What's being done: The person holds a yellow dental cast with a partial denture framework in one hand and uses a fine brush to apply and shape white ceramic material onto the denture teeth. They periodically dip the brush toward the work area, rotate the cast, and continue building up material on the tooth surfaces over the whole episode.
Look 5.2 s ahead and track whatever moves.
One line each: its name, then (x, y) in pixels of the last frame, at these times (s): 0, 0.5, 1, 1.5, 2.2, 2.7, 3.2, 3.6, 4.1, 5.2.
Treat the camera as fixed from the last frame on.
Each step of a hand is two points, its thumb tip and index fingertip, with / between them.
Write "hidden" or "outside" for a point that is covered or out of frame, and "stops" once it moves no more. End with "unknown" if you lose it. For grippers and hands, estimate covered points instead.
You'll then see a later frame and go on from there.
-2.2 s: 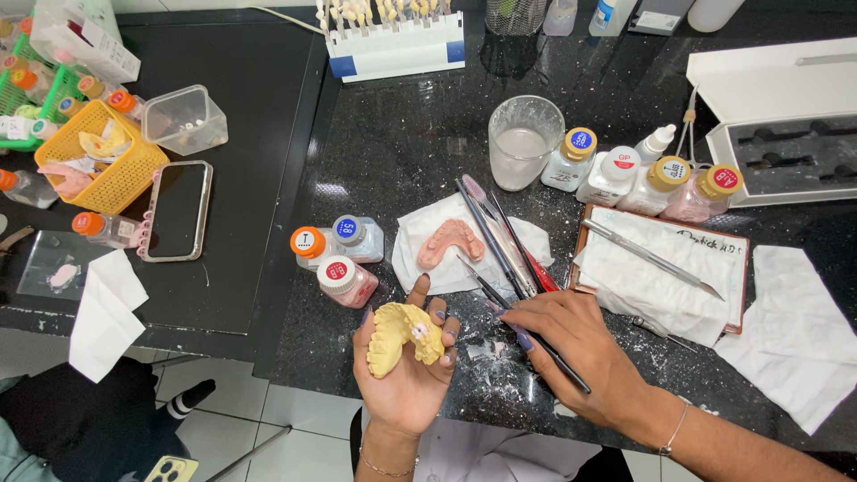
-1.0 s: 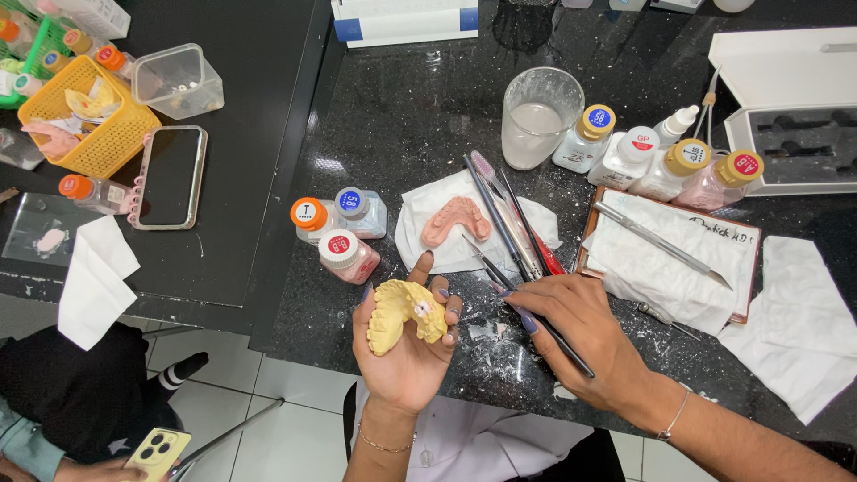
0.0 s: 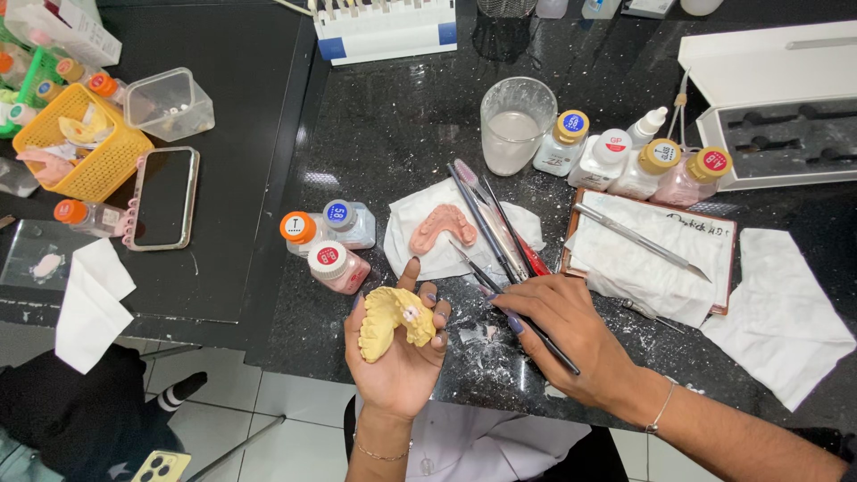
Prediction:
yellow dental cast: (395, 316) (395, 317) (405, 319) (440, 394) (510, 387) (510, 385) (454, 331) (457, 334) (447, 330) (449, 333)
long black-handled fine brush: (520, 313) (523, 315) (539, 322) (604, 286) (595, 303) (596, 303) (593, 304) (594, 303) (579, 311) (677, 204)
left hand: (361, 298)/(417, 264) (361, 301)/(418, 265) (364, 311)/(431, 268) (369, 376)/(476, 300) (491, 358)/(572, 349) (490, 354)/(567, 346) (433, 318)/(492, 278) (431, 311)/(485, 272) (420, 308)/(479, 275) (420, 311)/(479, 278)
right hand: (521, 330)/(501, 300) (524, 330)/(503, 302) (536, 327)/(521, 301) (591, 284)/(577, 245) (574, 283)/(573, 278) (573, 279)/(570, 277) (570, 286)/(566, 278) (574, 294)/(565, 262) (556, 296)/(547, 270) (600, 175)/(595, 160)

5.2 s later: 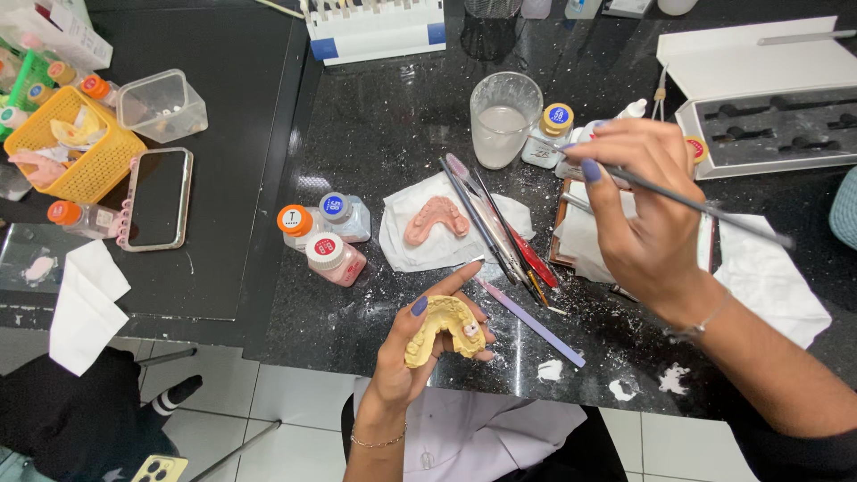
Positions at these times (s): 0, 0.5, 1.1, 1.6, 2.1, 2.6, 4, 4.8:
yellow dental cast: (445, 324) (446, 322) (453, 321) (448, 322) (445, 323) (441, 324) (429, 310) (442, 304)
long black-handled fine brush: (659, 190) (515, 71) (519, 188) (494, 194) (544, 154) (522, 149) (596, 306) (617, 364)
left hand: (415, 302)/(472, 271) (417, 299)/(475, 269) (421, 299)/(483, 268) (419, 298)/(479, 269) (414, 302)/(474, 271) (412, 300)/(468, 271) (391, 298)/(456, 259) (403, 308)/(438, 258)
right hand: (586, 165)/(581, 150) (498, 97)/(511, 96) (485, 200)/(496, 186) (476, 207)/(484, 198) (501, 177)/(522, 181) (505, 178)/(522, 178) (511, 267)/(498, 243) (526, 323)/(516, 311)

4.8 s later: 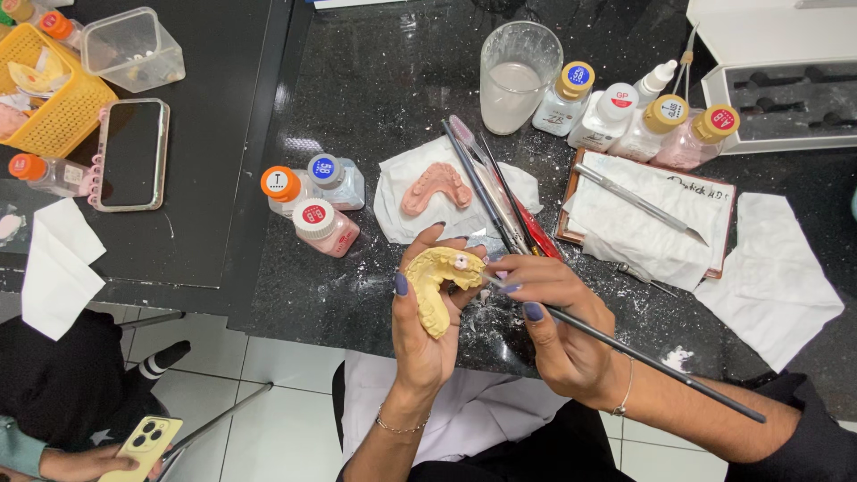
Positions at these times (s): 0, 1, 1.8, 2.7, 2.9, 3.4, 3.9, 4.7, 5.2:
yellow dental cast: (438, 278) (442, 282) (443, 282) (442, 284) (438, 286) (440, 286) (437, 289) (442, 288) (439, 300)
long black-handled fine brush: (620, 347) (612, 348) (635, 357) (620, 363) (620, 369) (622, 366) (630, 374) (630, 371) (682, 355)
left hand: (397, 282)/(436, 230) (410, 281)/(447, 231) (410, 286)/(439, 232) (414, 293)/(450, 242) (408, 296)/(446, 246) (411, 297)/(448, 246) (405, 301)/(446, 250) (411, 300)/(451, 244) (396, 278)/(465, 244)
right hand: (526, 302)/(516, 289) (539, 303)/(541, 288) (535, 310)/(529, 295) (519, 317)/(517, 306) (515, 318)/(513, 307) (518, 317)/(516, 307) (520, 321)/(518, 313) (525, 320)/(523, 309) (571, 322)/(557, 307)

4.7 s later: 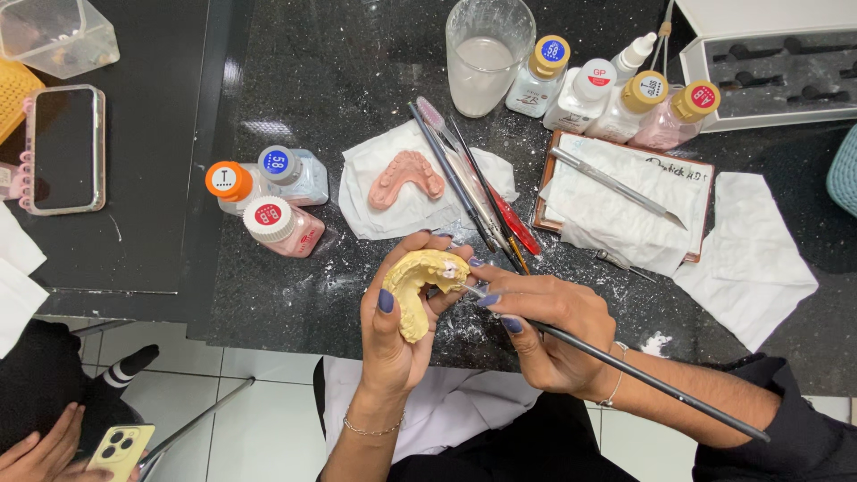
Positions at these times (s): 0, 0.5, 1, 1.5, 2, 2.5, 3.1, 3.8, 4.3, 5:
yellow dental cast: (418, 283) (416, 294) (440, 314) stops
long black-handled fine brush: (611, 360) (663, 344) (666, 363) (662, 368) stops
left hand: (385, 299)/(427, 235) (369, 274)/(441, 233) (404, 286)/(481, 261) stops
right hand: (504, 312)/(502, 302) (552, 315)/(536, 299) (524, 335)/(518, 325) stops

